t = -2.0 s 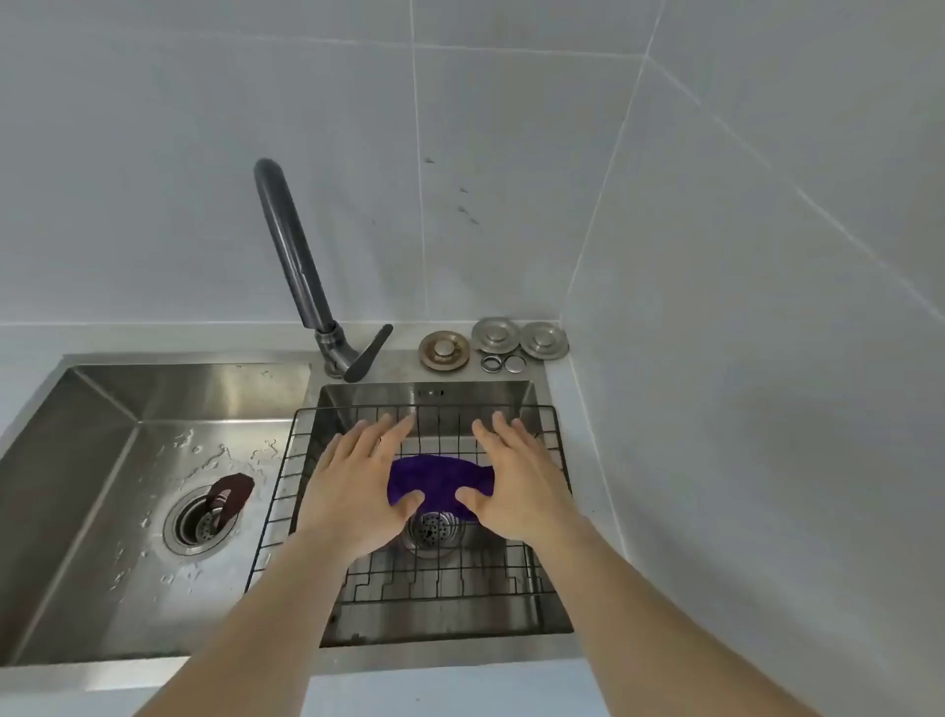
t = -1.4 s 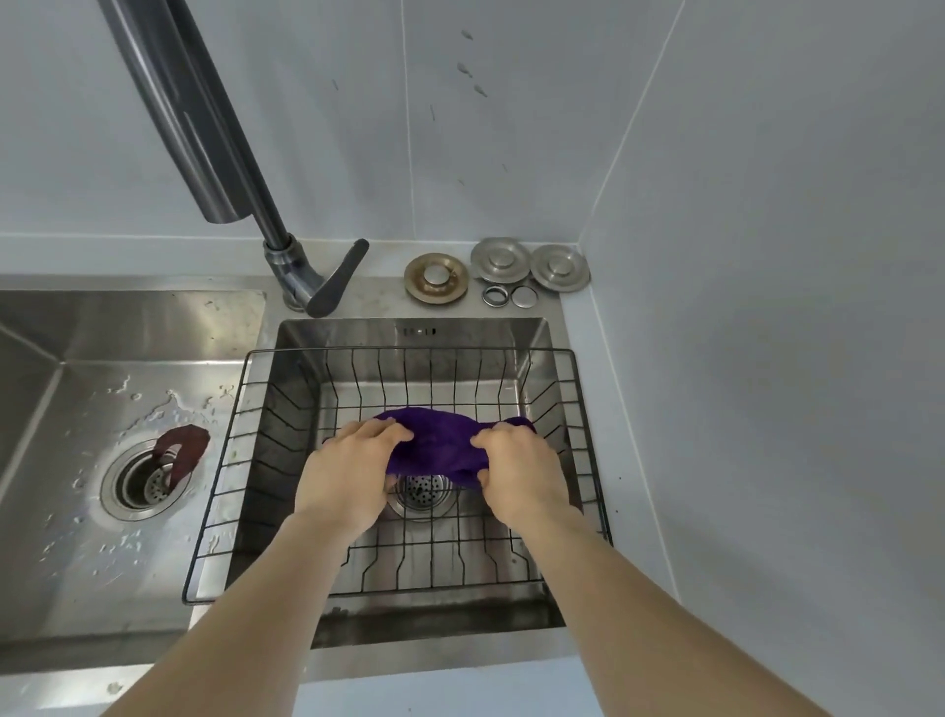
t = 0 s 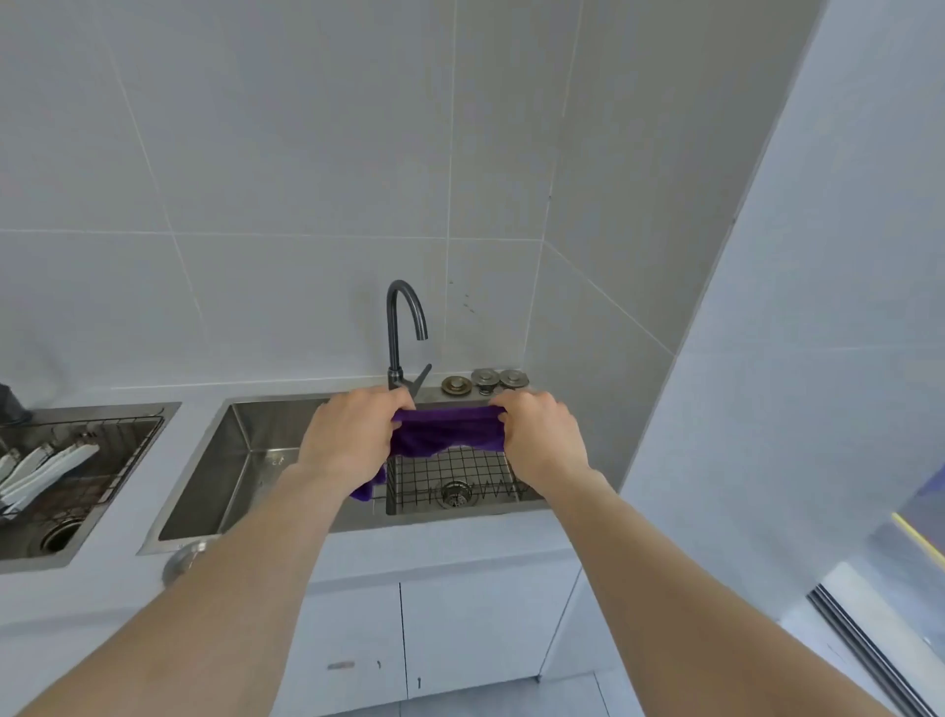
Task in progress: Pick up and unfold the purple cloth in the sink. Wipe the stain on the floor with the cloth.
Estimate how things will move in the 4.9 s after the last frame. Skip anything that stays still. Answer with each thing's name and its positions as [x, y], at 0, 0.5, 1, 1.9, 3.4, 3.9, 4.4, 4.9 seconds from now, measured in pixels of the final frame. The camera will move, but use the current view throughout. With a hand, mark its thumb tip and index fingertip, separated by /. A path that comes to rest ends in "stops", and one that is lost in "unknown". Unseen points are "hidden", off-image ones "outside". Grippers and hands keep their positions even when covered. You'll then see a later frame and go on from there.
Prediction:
purple cloth: [447, 429] [514, 564] outside outside outside outside outside outside
left hand: [391, 412]/[414, 416] [445, 552]/[467, 556] outside outside outside outside outside outside
right hand: [512, 417]/[495, 414] [587, 543]/[563, 537] outside/[558, 716] outside outside outside outside outside

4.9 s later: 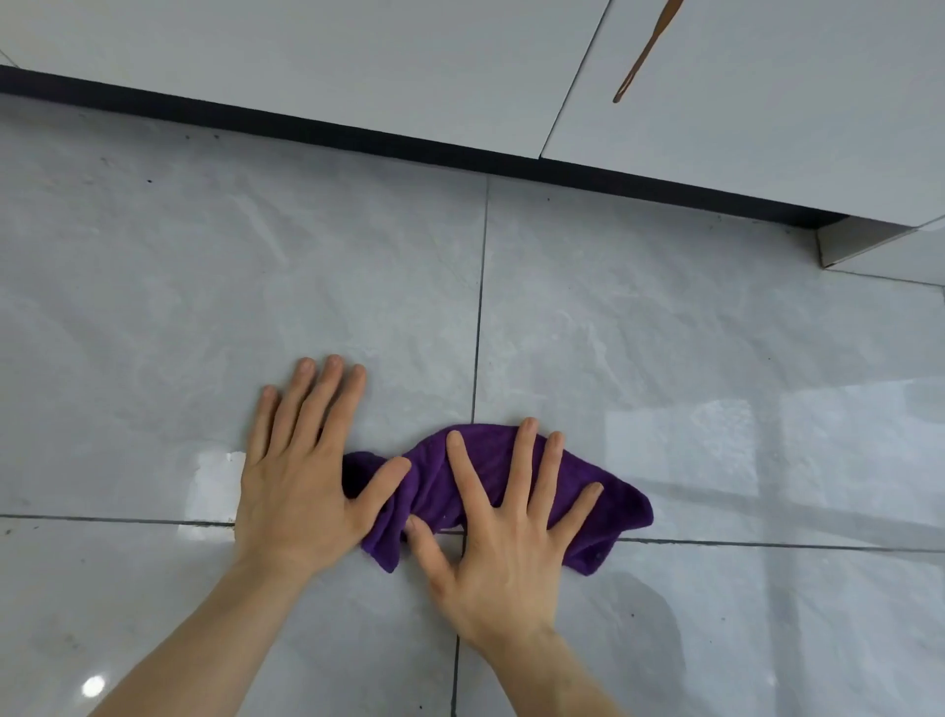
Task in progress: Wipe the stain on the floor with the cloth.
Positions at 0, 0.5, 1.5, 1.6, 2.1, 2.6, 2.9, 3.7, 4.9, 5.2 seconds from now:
purple cloth: [496, 476] [490, 411] [549, 514] [557, 458] [623, 563] [516, 636] [524, 661] [607, 586] [666, 655] [598, 565]
left hand: [394, 452]/[351, 369] [395, 449]/[347, 365] [448, 543]/[394, 438] [446, 540]/[395, 437] [444, 533]/[398, 437] [430, 537]/[400, 441] [466, 638]/[468, 541] [561, 599]/[565, 521] [473, 558]/[451, 476] [470, 558]/[449, 476]
right hand: [411, 515]/[459, 436] [414, 437]/[458, 356] [470, 548]/[515, 461] [482, 482]/[531, 405] [567, 557]/[639, 503] [442, 640]/[505, 564] [448, 701]/[495, 595] [580, 606]/[608, 536] [578, 624]/[645, 574] [517, 552]/[583, 497]

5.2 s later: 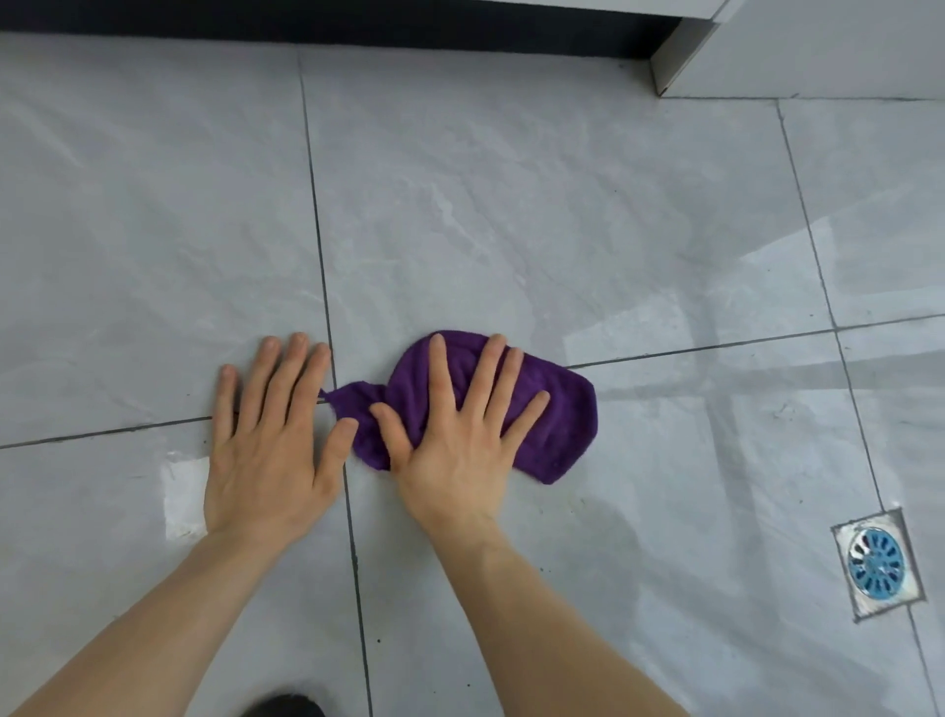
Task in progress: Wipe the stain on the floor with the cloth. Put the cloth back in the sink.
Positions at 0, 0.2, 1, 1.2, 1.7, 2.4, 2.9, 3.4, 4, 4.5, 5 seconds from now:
purple cloth: [467, 399] [486, 435] [548, 501] [427, 454] [430, 494] [433, 506] [461, 650] hidden hidden hidden hidden
left hand: [342, 417]/[310, 350] [341, 418]/[310, 348] [357, 425]/[314, 349] [337, 415]/[314, 348] [362, 436]/[343, 365] [338, 609]/[409, 538] [326, 674]/[428, 649] unknown
right hand: [385, 401]/[445, 344] [403, 457]/[450, 387] [486, 438]/[571, 429] [345, 437]/[412, 381] [368, 529]/[403, 437] [512, 557]/[461, 509] [601, 658]/[517, 618] unknown

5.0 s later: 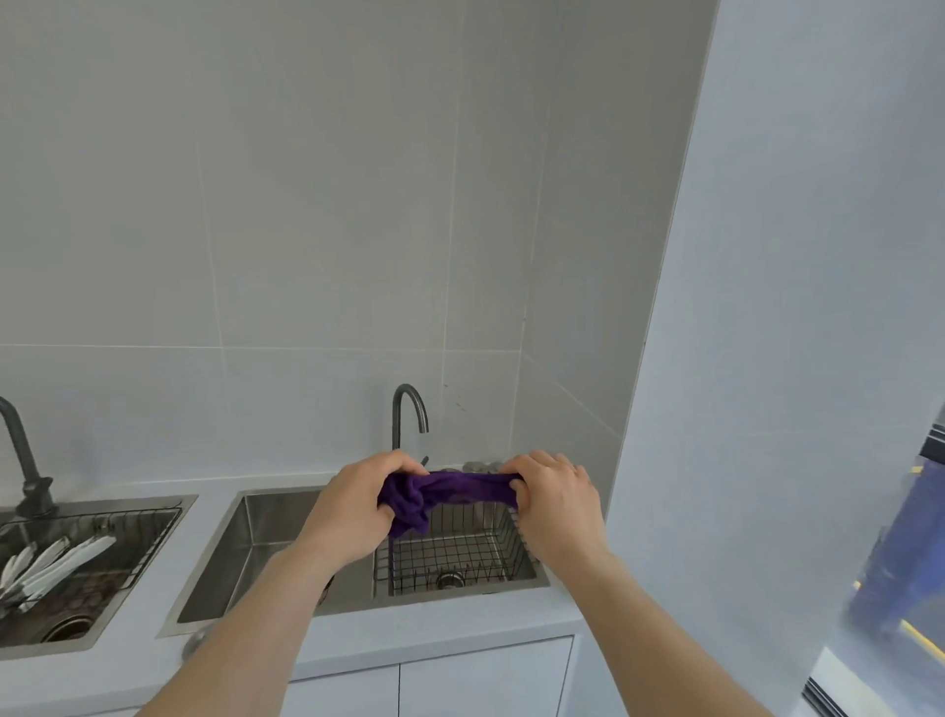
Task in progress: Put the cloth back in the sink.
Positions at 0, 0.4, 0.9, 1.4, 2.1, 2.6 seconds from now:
purple cloth: [452, 488] [428, 466] [446, 458] [454, 476] [450, 530] [450, 518]
left hand: [378, 510]/[427, 480] [366, 483]/[406, 456] [402, 474]/[431, 451] [425, 489]/[443, 474] [422, 553]/[436, 535] [435, 525]/[435, 508]
right hand: [526, 486]/[502, 471] [490, 462]/[473, 451] [489, 455]/[474, 448] [483, 478]/[474, 470] [482, 541]/[470, 528] [467, 528]/[469, 515]

